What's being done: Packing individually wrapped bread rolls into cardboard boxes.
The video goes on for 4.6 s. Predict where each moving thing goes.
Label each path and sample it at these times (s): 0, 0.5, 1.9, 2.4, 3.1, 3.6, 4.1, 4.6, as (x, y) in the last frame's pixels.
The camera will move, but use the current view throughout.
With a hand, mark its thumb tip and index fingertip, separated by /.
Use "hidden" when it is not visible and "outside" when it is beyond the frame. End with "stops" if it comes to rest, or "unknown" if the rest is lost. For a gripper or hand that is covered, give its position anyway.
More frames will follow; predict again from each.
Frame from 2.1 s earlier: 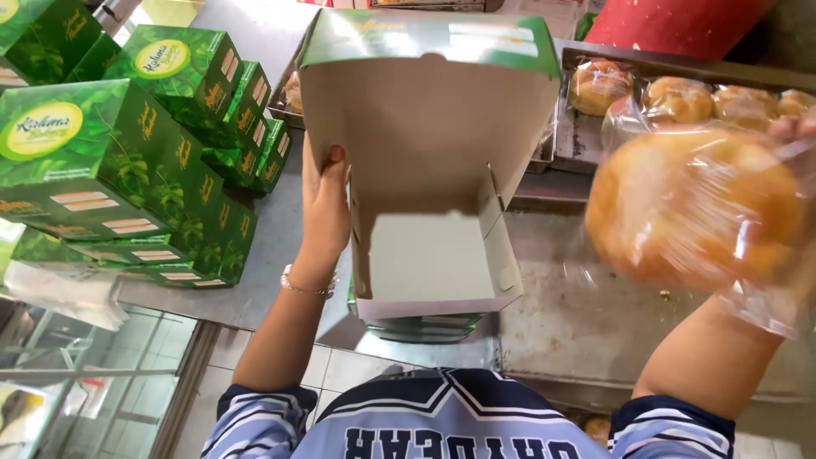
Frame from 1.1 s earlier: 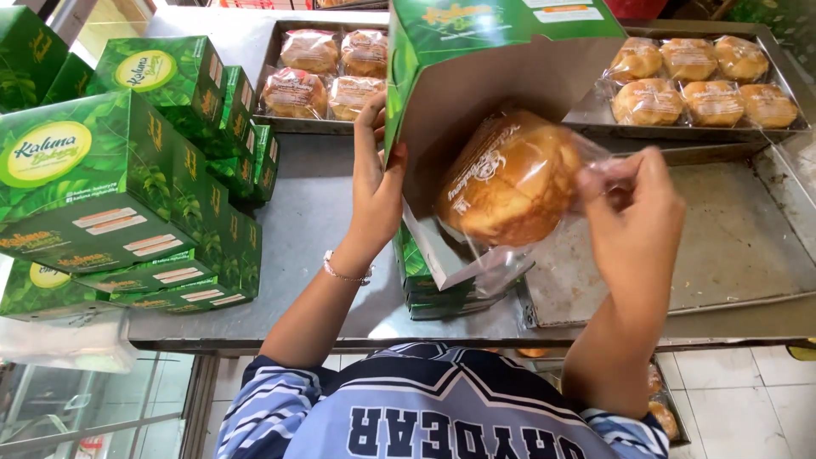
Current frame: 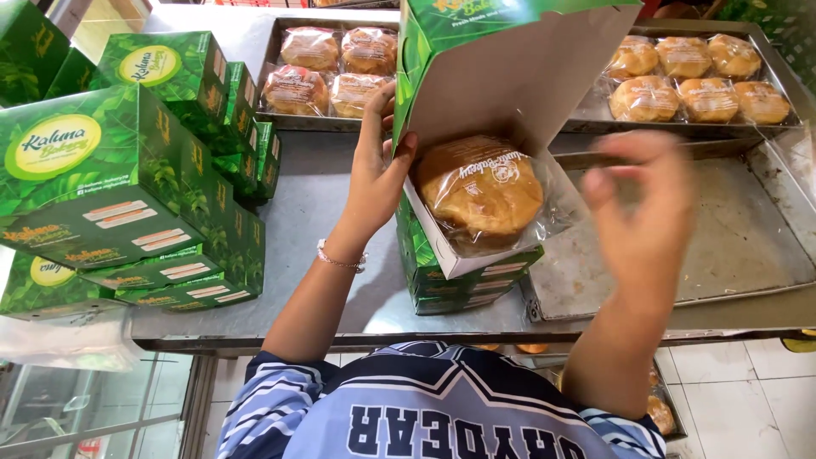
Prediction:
green bakery box: (487, 140) (499, 132) (493, 176) (491, 173) (478, 177) stops
empty metal baking tray: (689, 229) (689, 229) (689, 229) (689, 229) (689, 229) (689, 229) (690, 219) (698, 215)
left hand: (415, 137)/(397, 83) (397, 141)/(397, 84) (488, 260)/(480, 224) (453, 247)/(445, 196) (430, 314)/(419, 269) (427, 307)/(416, 267) stops
right hand: (571, 178)/(591, 147) (563, 118)/(577, 125) (588, 201)/(559, 195) (584, 218)/(553, 189) (550, 282)/(558, 283) (623, 308)/(676, 321) (630, 333)/(636, 334) (636, 316)/(650, 328)

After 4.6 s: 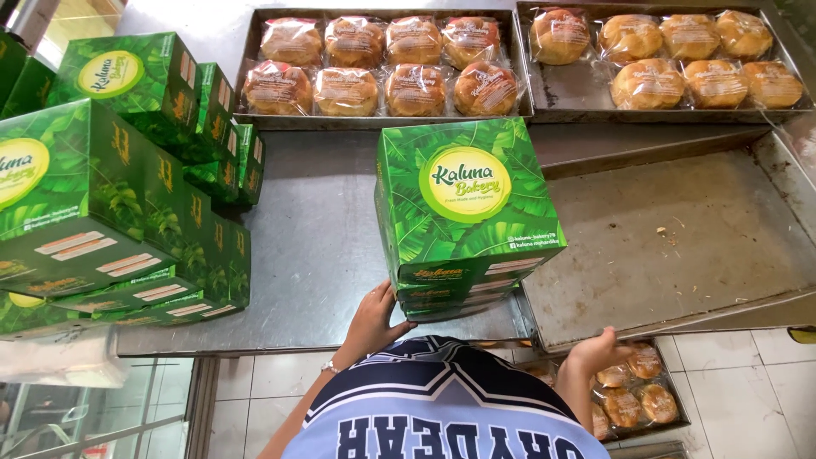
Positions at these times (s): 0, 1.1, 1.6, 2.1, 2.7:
green bakery box: (468, 195) (451, 194) (354, 190) (304, 179) (315, 192)
stack of green bakery boxes: (456, 297) (440, 306) (345, 312) (247, 316) (222, 325)
empty metal baking tray: (669, 236) (625, 241) stops
green bakery box: (31, 311) (31, 311) (31, 311) (31, 311) (68, 304)
left hand: (414, 325)/(403, 280) (409, 325)/(392, 290) (344, 329)/(328, 312) outside (23, 304)/(64, 318)
right hand: (608, 328)/(620, 339) (457, 312)/(458, 295) (394, 312)/(397, 293) (346, 311)/(347, 295) (335, 318)/(336, 306)

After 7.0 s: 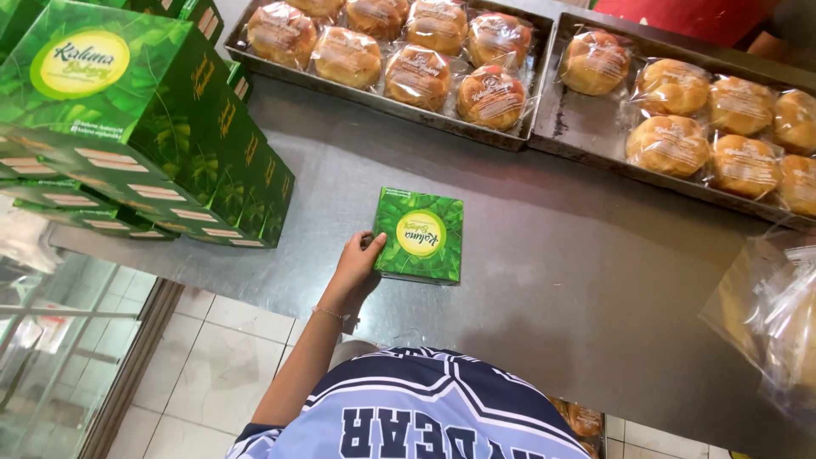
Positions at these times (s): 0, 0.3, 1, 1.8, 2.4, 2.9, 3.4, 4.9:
green bakery box: (420, 236) (425, 236) (432, 209) (385, 216) (329, 194) (331, 193) (345, 196) (391, 264)
wrapped bread roll: (491, 98) (491, 98) (491, 98) (491, 98) (491, 98) (465, 108) (496, 174) hidden
bundle of clear plastic bags: hidden (770, 309) (682, 286) stops
left hand: (382, 236)/(377, 233) (389, 237)/(372, 223) (427, 287)/(436, 238) (360, 259)/(340, 203) (277, 177)/(276, 151) (280, 170)/(278, 145) (305, 168)/(294, 141) (344, 264)/(356, 241)

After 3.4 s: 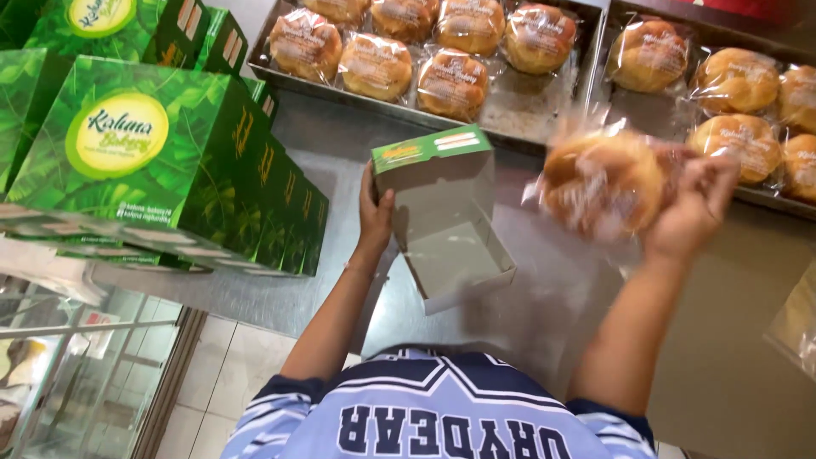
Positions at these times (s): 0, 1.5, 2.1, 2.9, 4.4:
green bakery box: (442, 219) (489, 279) (485, 277) (477, 275) (515, 271)
left hand: (393, 190)/(374, 159) (434, 283)/(449, 261) (456, 264)/(436, 236) (448, 277)/(431, 245) (84, 266)/(103, 242)
right hand: (694, 163)/(696, 165) (565, 289)/(551, 270) (517, 262)/(519, 238) (516, 277)/(520, 251) (304, 301)/(314, 247)

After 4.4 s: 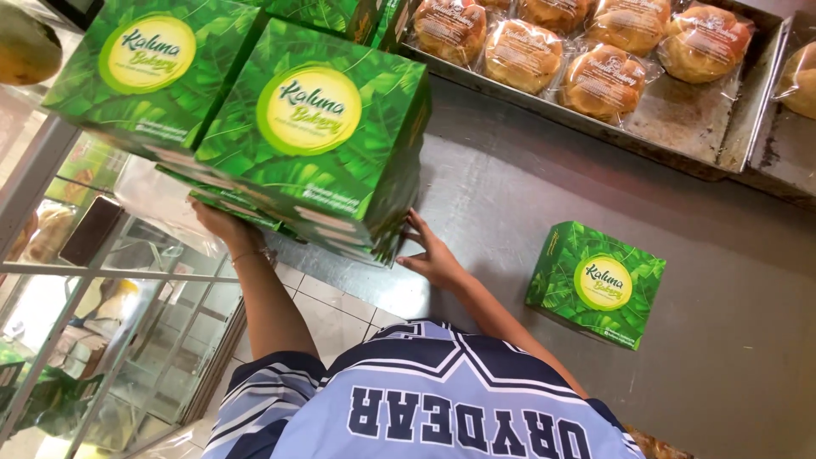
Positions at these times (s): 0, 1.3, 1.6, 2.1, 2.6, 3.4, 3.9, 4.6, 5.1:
green bakery box: (325, 13) (325, 13) (325, 13) outside (478, 25) (561, 53) (548, 41) (732, 59) outside
stack of green bakery boxes: (389, 23) (389, 23) (389, 23) (411, 44) (472, 118) (535, 110) stops
left hand: (188, 199)/(205, 178) (182, 266)/(180, 259) (188, 269)/(187, 262) (192, 272)/(191, 266) (177, 286)/(176, 281) (549, 144)/(588, 75) (589, 90)/(545, 40) (673, 146)/(747, 64) (776, 284)/(798, 214)
right hand: (400, 259)/(414, 206) (389, 82)/(381, 84) (391, 83)/(382, 86) (418, 93)/(416, 110) (507, 138)/(494, 151) (703, 248)/(677, 241) (750, 208)/(731, 196) (797, 129)/outside (808, 269)/outside

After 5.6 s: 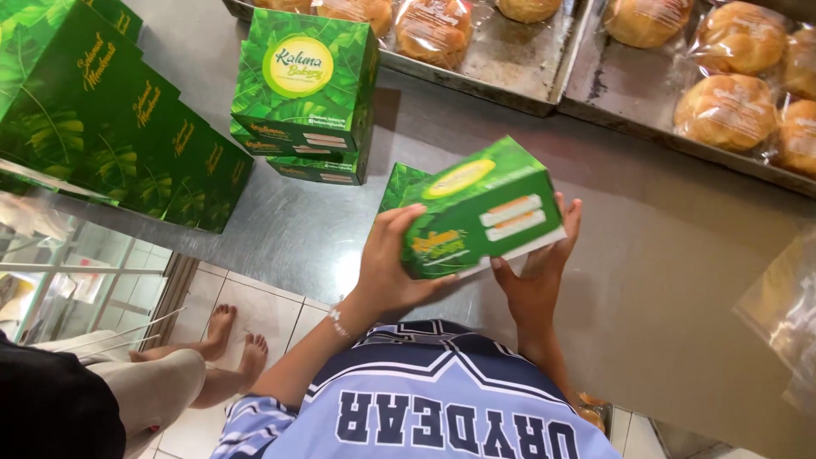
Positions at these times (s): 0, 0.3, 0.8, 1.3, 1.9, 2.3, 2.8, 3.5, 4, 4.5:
wrapped bread roll: (433, 29) (433, 29) (445, 34) (603, 19) (498, 257) (486, 285) (480, 275) hidden hidden hidden
green bakery box: (482, 210) (393, 202) (425, 231) (440, 224) (479, 216) (481, 235) (480, 238) (478, 255) (465, 251) (444, 225)
left hand: (453, 276)/(419, 206) (324, 274)/(281, 207) (372, 261)/(328, 211) (403, 225)/(349, 176) (452, 216)/(406, 171) (454, 227)/(414, 180) (452, 241)/(403, 173) (401, 252)/(417, 222) (431, 270)/(403, 229) (405, 226)/(397, 190)
right hand: (490, 257)/(578, 206) (537, 154)/(560, 129) (468, 72)/(475, 71) (671, 15)/(667, 27) (563, 257)/(553, 264) (490, 319)/(504, 268) (508, 303)/(513, 285) (507, 226)/(511, 213) (509, 267)/(511, 231) (477, 262)/(486, 240)

